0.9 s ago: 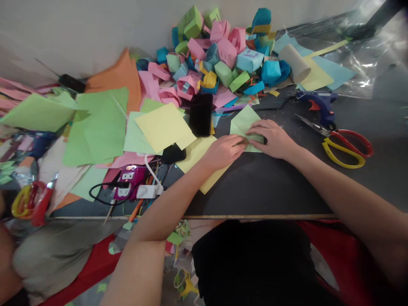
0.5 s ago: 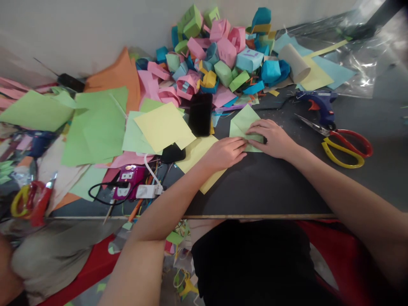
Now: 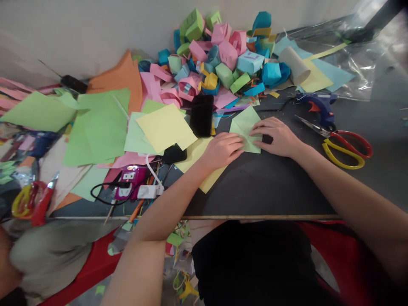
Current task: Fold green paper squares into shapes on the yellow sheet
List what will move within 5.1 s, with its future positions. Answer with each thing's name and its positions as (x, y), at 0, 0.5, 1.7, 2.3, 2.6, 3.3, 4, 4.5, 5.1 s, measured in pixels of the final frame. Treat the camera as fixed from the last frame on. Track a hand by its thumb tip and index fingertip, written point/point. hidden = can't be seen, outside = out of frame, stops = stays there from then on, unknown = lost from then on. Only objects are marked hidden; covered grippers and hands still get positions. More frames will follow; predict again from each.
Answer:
left hand: (243, 149)/(244, 148) (239, 143)/(241, 141) (240, 147)/(244, 143) (240, 148)/(246, 146) (239, 154)/(245, 154) (247, 153)/(246, 152) (241, 151)/(247, 151) (247, 157)/(256, 151) (233, 146)/(239, 158)
right hand: (253, 141)/(247, 137) (252, 147)/(246, 140) (263, 146)/(254, 135) (256, 137)/(255, 137) (254, 135)/(253, 135) (268, 135)/(262, 130) (258, 141)/(255, 140) (261, 144)/(254, 140) (257, 148)/(255, 147)

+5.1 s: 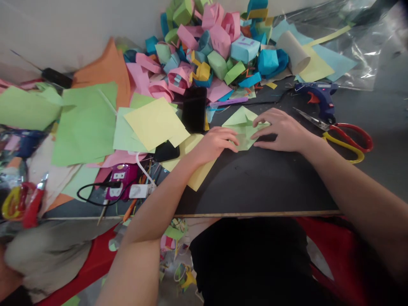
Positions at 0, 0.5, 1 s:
right hand: (253, 144)/(251, 142) (245, 149)/(245, 153) (245, 148)/(241, 141)

